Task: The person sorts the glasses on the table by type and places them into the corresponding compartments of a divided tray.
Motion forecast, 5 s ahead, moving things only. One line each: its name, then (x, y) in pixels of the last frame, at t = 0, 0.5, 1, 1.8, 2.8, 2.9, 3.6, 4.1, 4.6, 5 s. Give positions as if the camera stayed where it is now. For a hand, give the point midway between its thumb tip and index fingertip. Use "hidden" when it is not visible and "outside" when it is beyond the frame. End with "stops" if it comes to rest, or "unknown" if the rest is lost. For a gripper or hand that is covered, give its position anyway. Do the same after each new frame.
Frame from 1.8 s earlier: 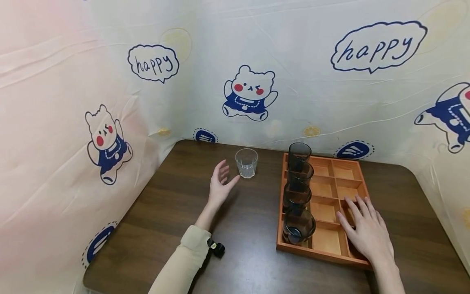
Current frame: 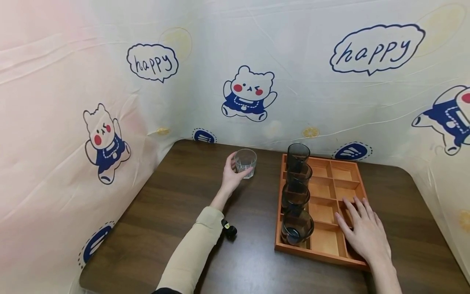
clear faceted drinking glass: (246, 164) (246, 164) (247, 165) (257, 161) (267, 153) (269, 152) (279, 149) (294, 145) (301, 148) (307, 146)
left hand: (237, 160) (238, 160) (239, 161) (249, 156) (259, 148) (260, 148) (269, 144) (285, 138) (293, 141) (299, 140)

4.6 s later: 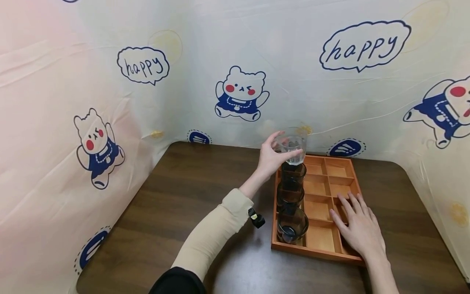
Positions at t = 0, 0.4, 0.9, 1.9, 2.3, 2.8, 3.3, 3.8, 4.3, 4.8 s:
clear faceted drinking glass: (294, 146) (300, 144) (308, 145) (317, 152) (318, 153) (317, 152) (318, 157) stops
left hand: (286, 140) (292, 139) (301, 139) (312, 146) (314, 148) (313, 148) (314, 152) (314, 157) (312, 157) (310, 158)

